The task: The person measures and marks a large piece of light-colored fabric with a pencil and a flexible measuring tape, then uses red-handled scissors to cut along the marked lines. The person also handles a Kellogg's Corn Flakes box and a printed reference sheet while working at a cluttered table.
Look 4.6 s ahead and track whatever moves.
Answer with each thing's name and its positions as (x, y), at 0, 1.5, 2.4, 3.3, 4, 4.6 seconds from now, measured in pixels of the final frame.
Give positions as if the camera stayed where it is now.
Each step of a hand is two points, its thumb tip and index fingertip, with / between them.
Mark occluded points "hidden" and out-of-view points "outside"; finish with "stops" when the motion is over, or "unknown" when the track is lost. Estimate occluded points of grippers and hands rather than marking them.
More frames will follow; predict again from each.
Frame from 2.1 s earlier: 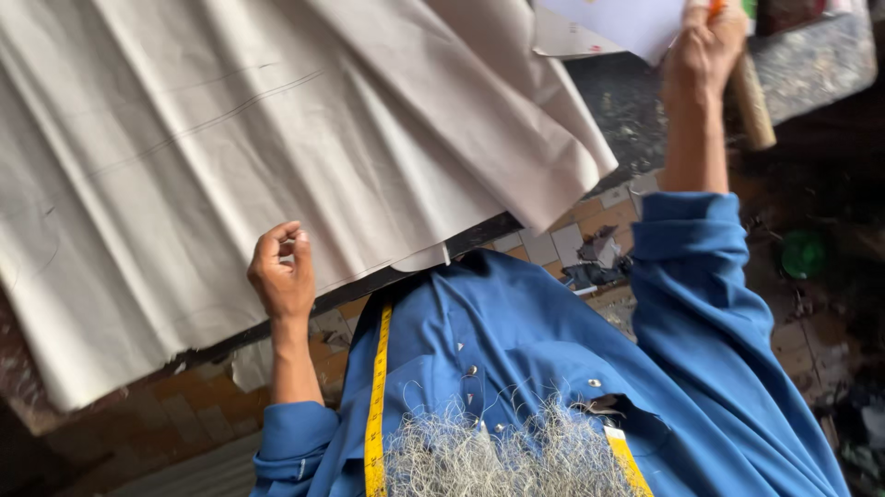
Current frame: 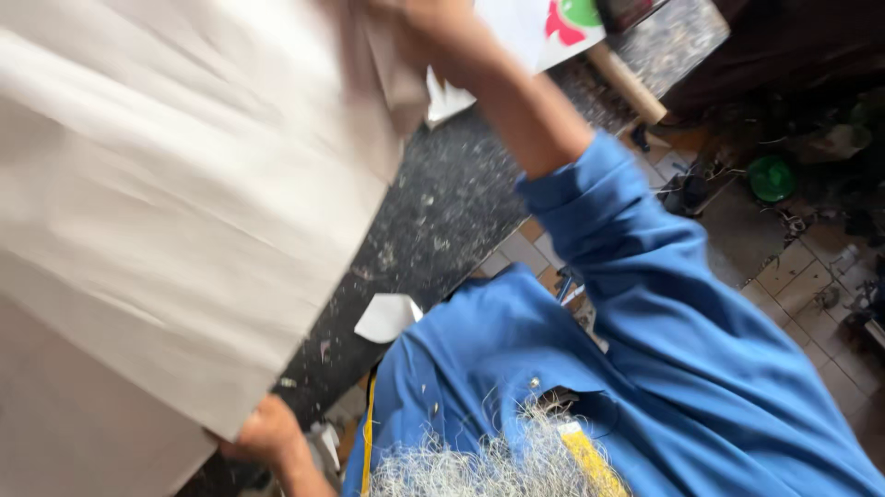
large cream pattern sheet: (166, 207) (111, 246) (126, 205) stops
orange pencil: hidden (544, 41) (658, 7) outside outside (398, 251)
cream bodice pattern piece: hidden hidden outside outside outside (263, 312)
printed jacket reference sheet: (505, 28) (505, 28) (505, 28) outside outside outside
left hand: (234, 386)/(223, 382) (187, 410)/(173, 395) (397, 65)/(405, 22) outside outside (300, 373)/(308, 357)

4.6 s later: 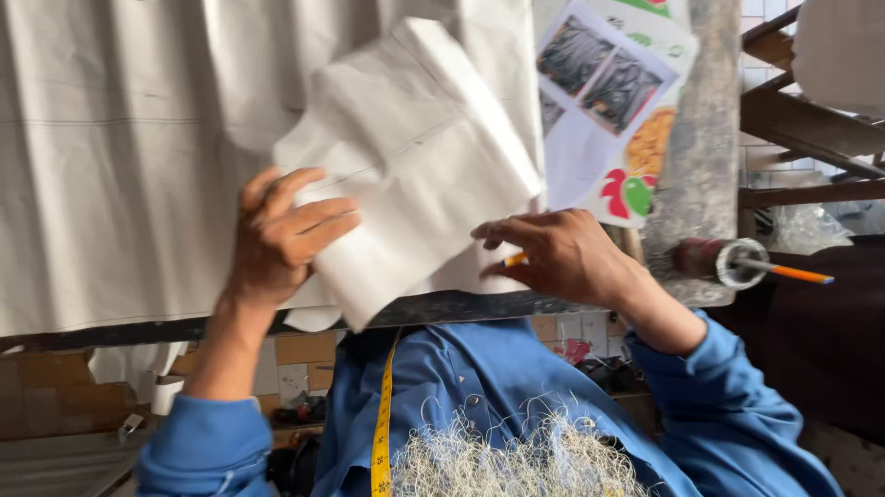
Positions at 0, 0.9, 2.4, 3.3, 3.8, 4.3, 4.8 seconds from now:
orange pencil: (514, 258) (451, 174) (745, 190) (667, 213) (690, 213) (739, 198) (755, 212)
cream bodice pattern piece: (404, 168) (335, 97) (318, 88) stops
flattened Kellogg's Corn Flakes box: (629, 97) (629, 97) (629, 97) (629, 97) (629, 97) (629, 97) (823, 118)
left hand: (347, 224)/(358, 219) (392, 126)/(390, 72) (390, 103)/(387, 39) (360, 130)/(352, 71) (342, 122)/(337, 62) (354, 116)/(353, 57) (392, 136)/(384, 81)
right hand: (495, 270)/(485, 231) (474, 181)/(453, 139) (713, 178)/(723, 174) (643, 217)/(657, 230) (665, 221)/(680, 224) (709, 175)/(738, 175) (749, 162)/(793, 159)

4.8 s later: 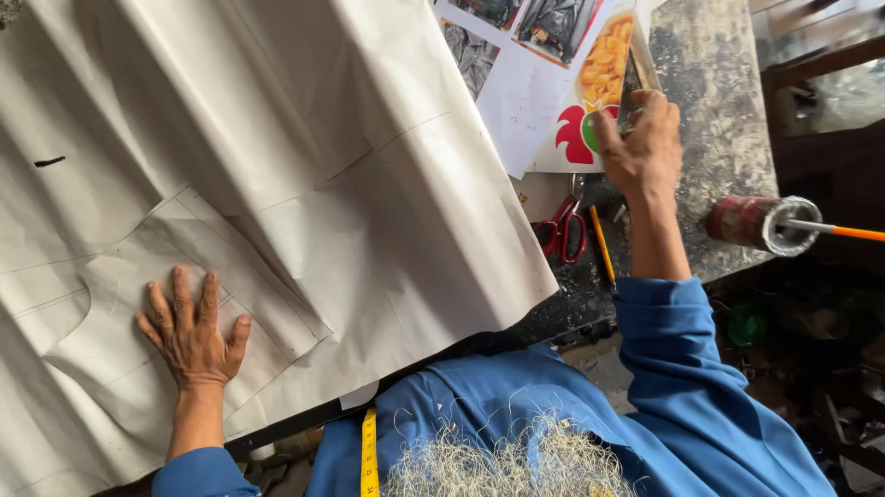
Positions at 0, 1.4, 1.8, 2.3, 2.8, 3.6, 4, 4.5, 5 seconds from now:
flattened Kellogg's Corn Flakes box: (592, 90) (280, 242) (300, 196) outside (524, 67) stops
printed jacket reference sheet: (512, 62) (512, 62) (512, 62) (512, 62) (602, 77) (300, 298) (312, 267) (325, 265) (331, 270)
left hand: (251, 320)/(216, 276) (277, 302)/(249, 260) (274, 301)/(245, 256) (255, 291)/(230, 241) (274, 304)/(248, 260) (280, 307)/(246, 265) (276, 300)/(243, 258) (260, 313)/(243, 270) (267, 310)/(247, 267)
right hand: (591, 122)/(629, 94) (429, 274)/(423, 267) (462, 233)/(456, 217) (611, 22)/(625, 24) (613, 30)/(630, 27) (379, 269)/(373, 259) (390, 257)/(385, 250) (382, 268)/(373, 259) (385, 269)/(375, 259)

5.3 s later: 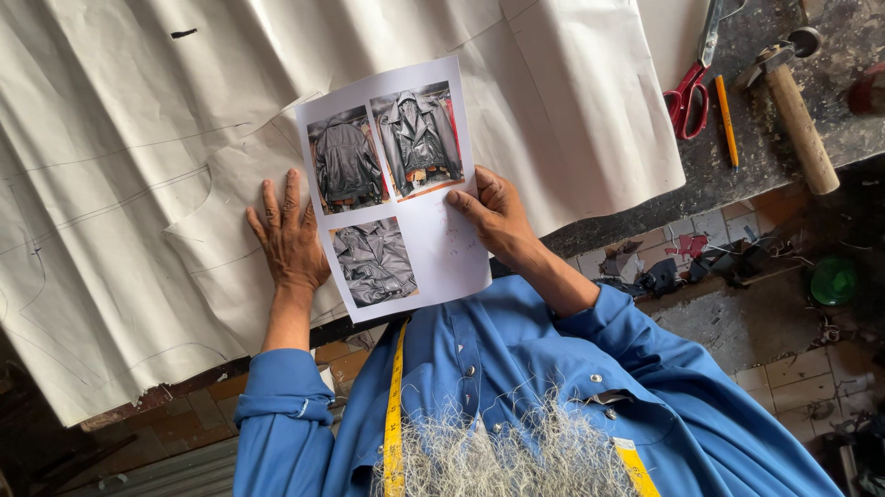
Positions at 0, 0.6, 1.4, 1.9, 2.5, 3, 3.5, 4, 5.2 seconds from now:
cream bodice pattern piece: (270, 235) (270, 235) (270, 235) (270, 235) (270, 235) (270, 235) (288, 293) (273, 280) (241, 316)
printed jacket reference sheet: (394, 191) outside outside (507, 76) (489, 85) stops
red-handled scissors: (698, 69) (698, 69) (698, 69) (698, 69) (710, 157) (707, 115) (482, 363) (424, 378) (499, 354)
left hand: (338, 225)/(322, 186) (354, 249)/(332, 202) (334, 273)/(312, 230) (316, 296)/(293, 253) (326, 293)/(301, 251) (332, 295)/(305, 256) (332, 268)/(302, 236) (325, 262)/(298, 216) (293, 289)/(267, 239)
right hand: (448, 198)/(440, 187) (746, 26)/(758, 12) (542, 165)/(577, 98) (575, 239)/(578, 209) (683, 213)/(695, 207) (682, 163)/(687, 160) (491, 400)/(507, 397) (431, 410)/(448, 405) (483, 381)/(493, 385)

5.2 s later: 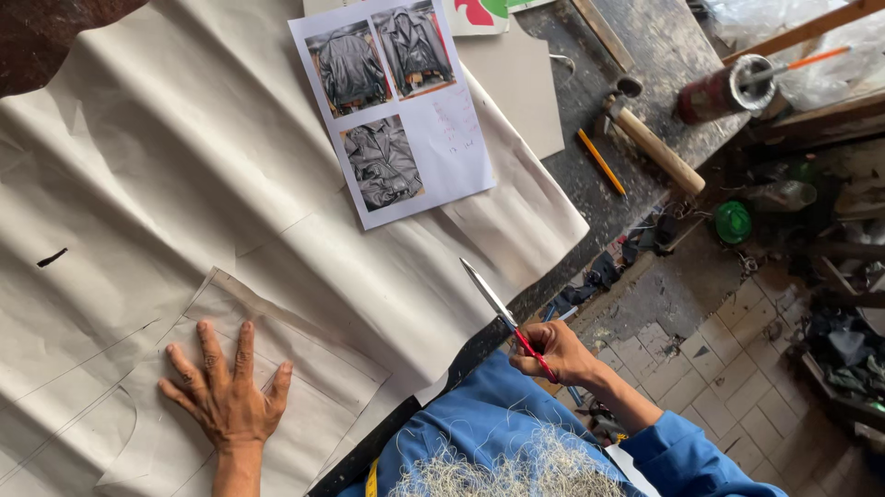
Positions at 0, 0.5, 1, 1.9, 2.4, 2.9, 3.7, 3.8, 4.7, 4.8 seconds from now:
red-handled scissors: (513, 327) (501, 375) (499, 392) (452, 387) (441, 384) (433, 369) (405, 351) (404, 351) (381, 336) (376, 336)
left hand: (290, 364)/(247, 321) (304, 383)/(258, 349) (308, 343)/(266, 310) (306, 332)/(260, 307) (296, 339)/(265, 307) (302, 348)/(248, 317) (305, 351)/(236, 320) (305, 353)/(236, 321) stops
right hand: (515, 364)/(526, 363) (526, 407)/(535, 396) (503, 425)/(520, 420) (441, 428)/(468, 421) (429, 424)/(458, 422) (415, 413)/(451, 410) (379, 395)/(417, 393) (376, 396)/(414, 395) (352, 384)/(394, 381) (346, 382)/(388, 379)

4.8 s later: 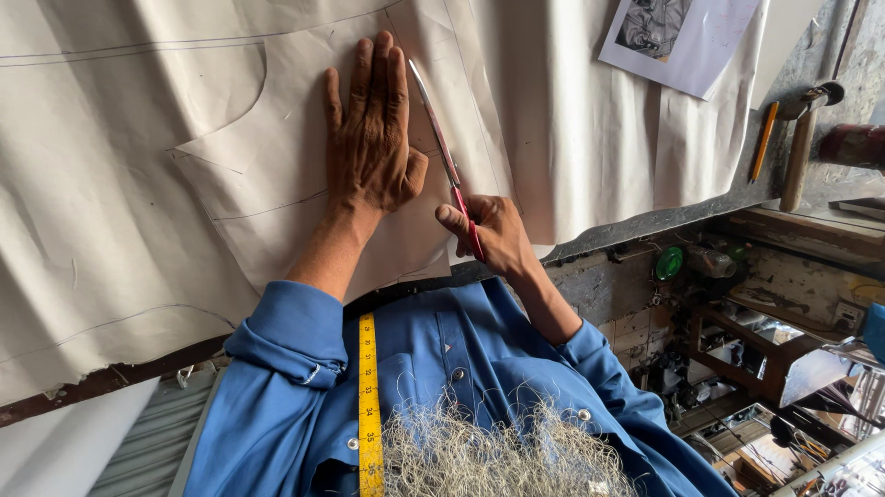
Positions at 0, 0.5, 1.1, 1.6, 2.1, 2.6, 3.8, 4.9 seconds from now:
cream bodice pattern piece: (346, 159) (346, 159) (339, 168) (345, 175) (343, 169) (279, 170) stops
red-handled scissors: (455, 185) (449, 165) (444, 145) (446, 145) (503, 145) (573, 280) (782, 375) (743, 255)
narrow cream pattern strip: hidden hidden (463, 101) (463, 101) (463, 101) (426, 144) (731, 263) (739, 197)
left hand: (406, 150)/(391, 45) (407, 154)/(390, 49) (434, 149)/(390, 58) (414, 156)/(401, 66) (432, 132)/(413, 59) (414, 97)/outside (782, 246)/(800, 225) (615, 305)/(619, 291)
right hand: (444, 211)/(460, 237) (434, 195)/(462, 222) (426, 173)/(458, 203) (432, 173)/(462, 203) (474, 193)/(499, 208) (540, 311)/(562, 324) (764, 374)/(793, 377) (710, 277)/(722, 286)

